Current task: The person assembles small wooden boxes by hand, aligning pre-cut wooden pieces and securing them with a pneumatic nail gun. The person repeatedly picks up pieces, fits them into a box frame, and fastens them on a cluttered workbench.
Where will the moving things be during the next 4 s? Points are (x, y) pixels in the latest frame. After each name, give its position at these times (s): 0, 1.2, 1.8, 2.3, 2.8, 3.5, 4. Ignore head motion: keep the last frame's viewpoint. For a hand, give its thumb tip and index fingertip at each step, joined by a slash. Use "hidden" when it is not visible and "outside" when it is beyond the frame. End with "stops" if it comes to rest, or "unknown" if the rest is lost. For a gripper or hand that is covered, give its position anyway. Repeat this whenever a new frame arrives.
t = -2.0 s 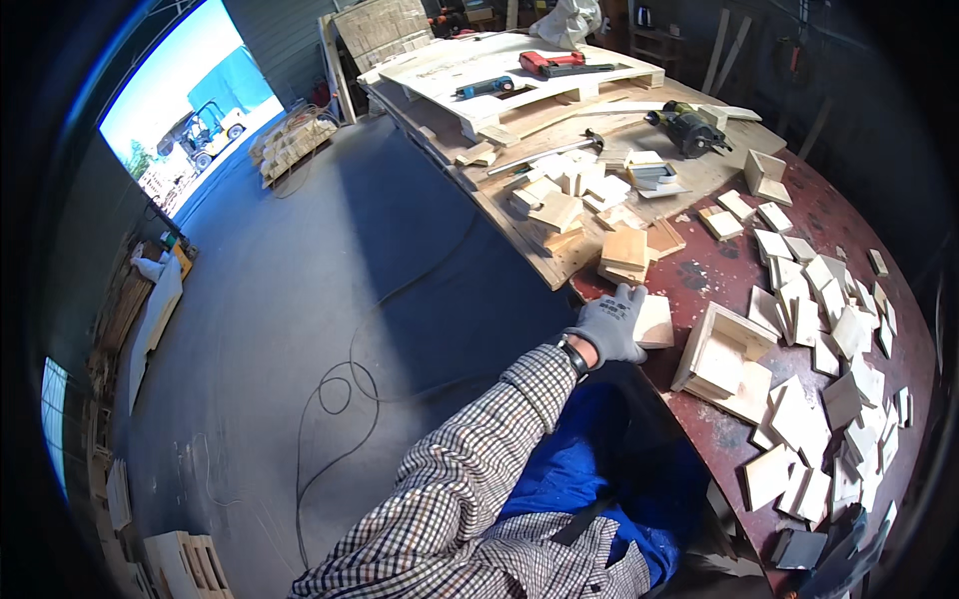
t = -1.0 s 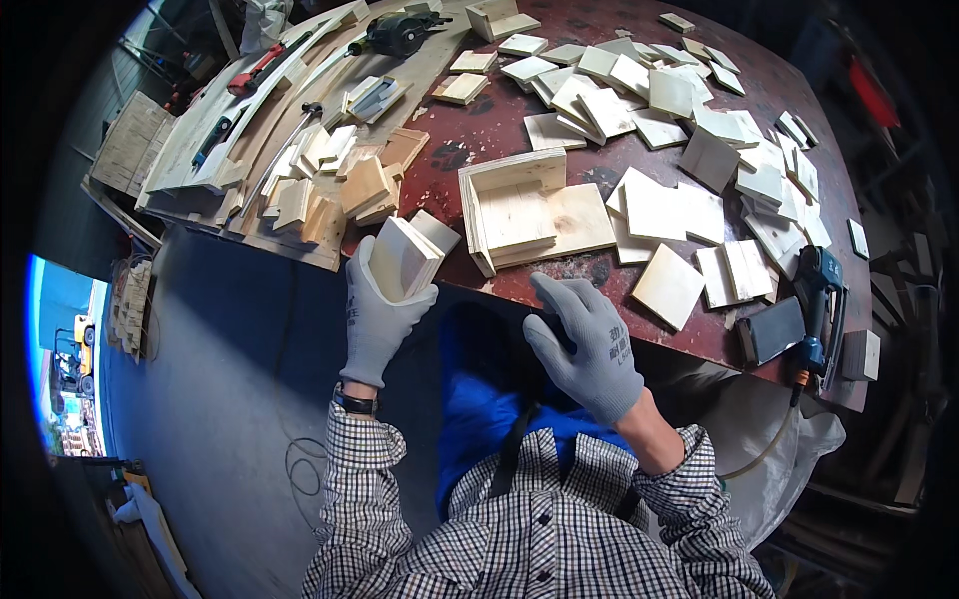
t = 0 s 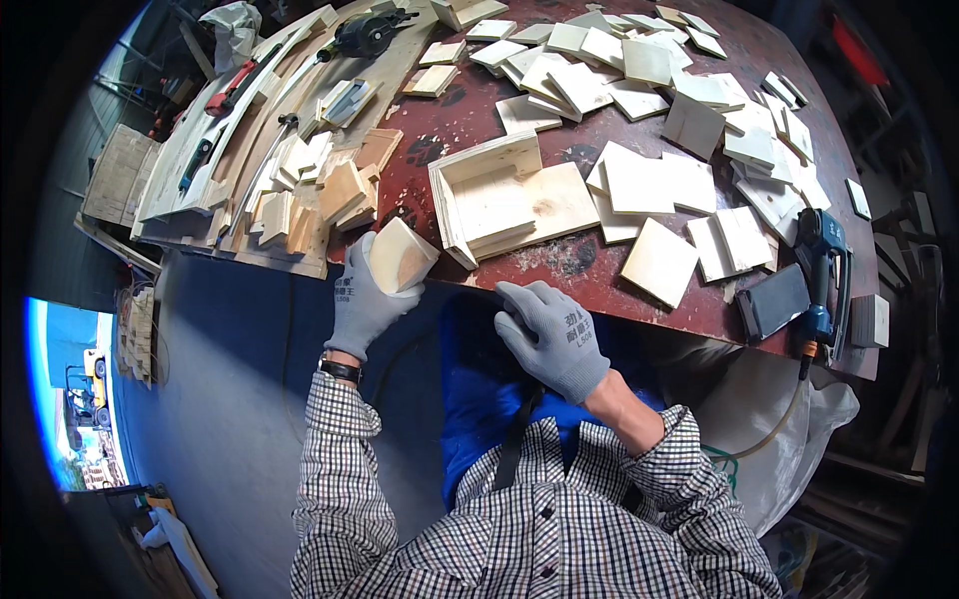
plywood squares with brown patch: (396, 259) (426, 356) (443, 366) (440, 349) (401, 249) (411, 242) (389, 242)
pale plywood squares: (408, 253) (452, 344) (476, 351) (489, 340) (497, 193) (489, 198) (490, 196)
left hand: (417, 288)/(374, 234) (473, 382)/(411, 313) (483, 416)/(425, 317) (474, 407)/(422, 307) (416, 282)/(370, 227) (430, 278)/(384, 213) (482, 261)/(432, 193)
right hand: (501, 323)/(505, 286) (448, 418)/(455, 334) (476, 423)/(479, 329) (499, 377)/(505, 309) (523, 198)/(530, 183) (510, 236)/(520, 171) (515, 232)/(542, 174)

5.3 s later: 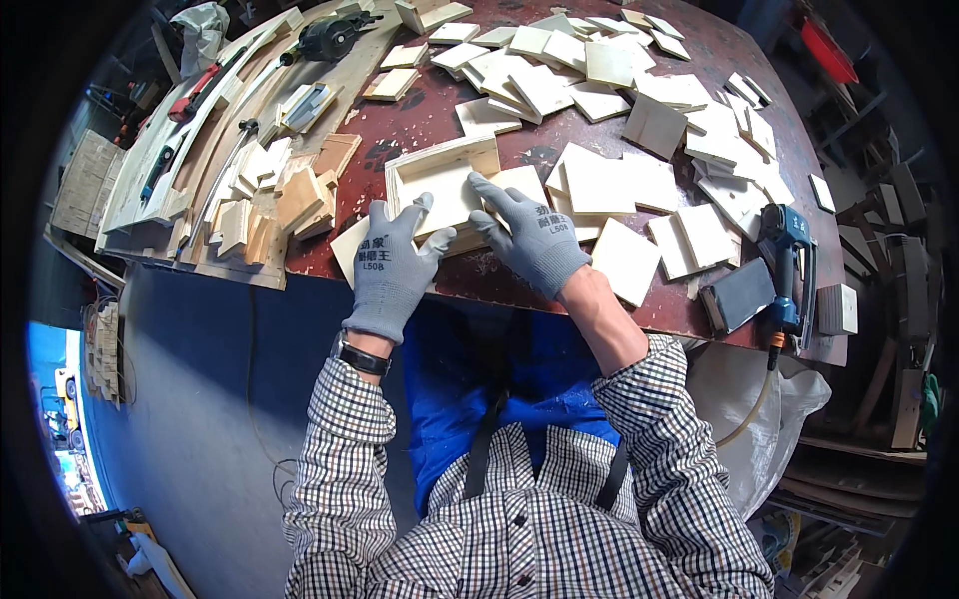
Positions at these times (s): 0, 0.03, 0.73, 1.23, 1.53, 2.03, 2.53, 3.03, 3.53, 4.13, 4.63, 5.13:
blue pneumatic nail gun: (790, 265) (790, 265) (790, 265) (785, 260) (785, 256) (811, 266) (854, 259) (521, 165) (525, 154) (520, 159) (493, 192) (487, 202)
pale plywood squares: (444, 201) (443, 202) (457, 201) (446, 197) (411, 208) (412, 213) (424, 206) (413, 210) (408, 206) (418, 205) (403, 216) (403, 216)
left hand: (449, 234)/(423, 200) (449, 234)/(423, 200) (433, 233)/(417, 198) (443, 233)/(421, 201) (455, 233)/(433, 202) (466, 229)/(445, 194) (457, 234)/(435, 201) (461, 230)/(442, 200) (460, 233)/(441, 201) (460, 232)/(440, 197) (454, 232)/(383, 178) (453, 228)/(381, 180)
right hand: (472, 221)/(475, 178) (471, 220)/(479, 176) (643, 230)/(654, 195) (767, 244)/(795, 246) (774, 255)/(788, 256) (799, 253)/(804, 262) (864, 277)/(857, 275) (501, 197)/(520, 191) (515, 186)/(535, 190) (510, 196)/(528, 195) (490, 237)/(501, 228) (482, 241)/(496, 229)

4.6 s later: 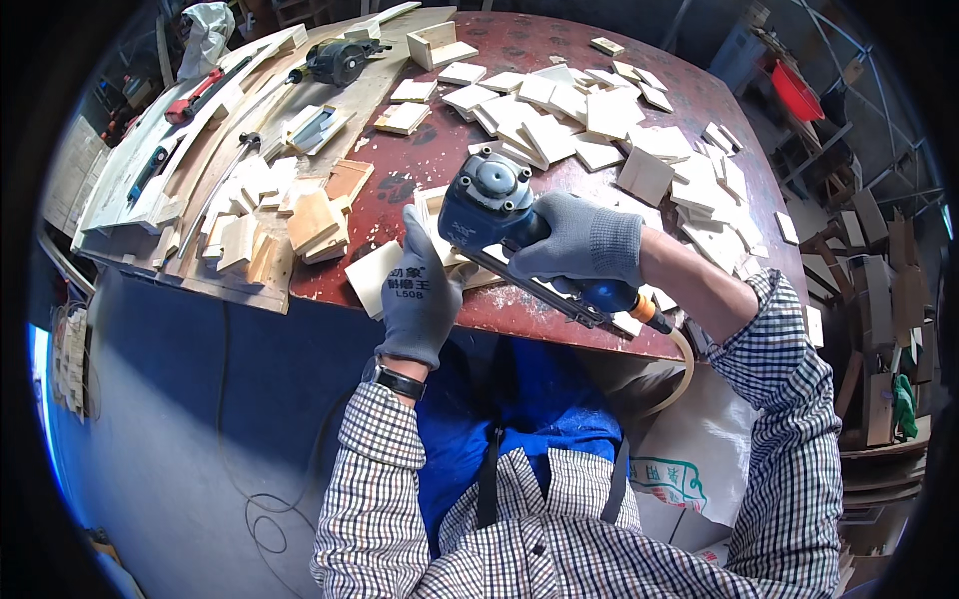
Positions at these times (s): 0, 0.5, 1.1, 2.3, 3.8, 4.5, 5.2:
blue pneumatic nail gun: (517, 232) (515, 241) (654, 356) (688, 364) (675, 357) (693, 363) (680, 358)
plywood squares with brown patch: (370, 277) (370, 277) (387, 276) (460, 226) (455, 241) stops
left hand: (463, 268)/(403, 211) (463, 264)/(402, 212) (394, 319)/(364, 242) (451, 264)/(428, 195) (461, 290)/(472, 215) (428, 203)/(391, 155) (473, 271)/(435, 233)
right hand: (519, 273)/(522, 265) (509, 276)/(514, 266) (635, 386)/(628, 364) (656, 398)/(651, 380) (648, 393)/(642, 367) (661, 399)/(663, 372) (650, 396)/(643, 370)

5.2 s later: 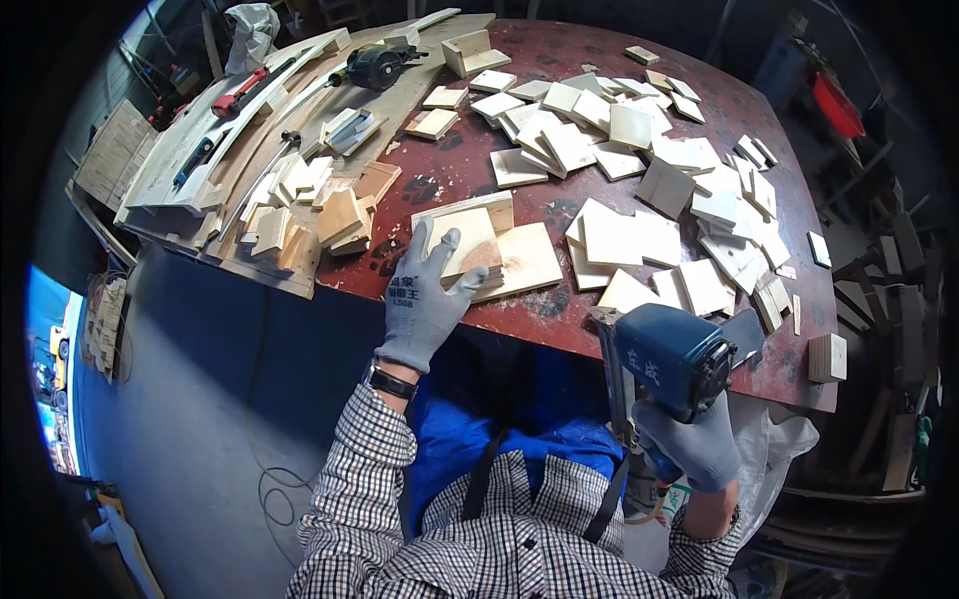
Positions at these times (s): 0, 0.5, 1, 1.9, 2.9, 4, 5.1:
blue pneumatic nail gun: (667, 374) (654, 357) (644, 345) (655, 348) (651, 350) (646, 337) (527, 199)
left hand: (484, 272)/(452, 234) (481, 271)/(449, 232) (474, 271)/(448, 229) (463, 300)/(436, 230) (466, 277)/(448, 233) (454, 280)/(428, 205) (462, 281)/(440, 244)
right hand: (639, 412)/(638, 385) (627, 395)/(626, 364) (617, 386)/(614, 358) (626, 385)/(625, 358) (626, 391)/(626, 364) (622, 377)/(620, 352) (521, 236)/(536, 233)

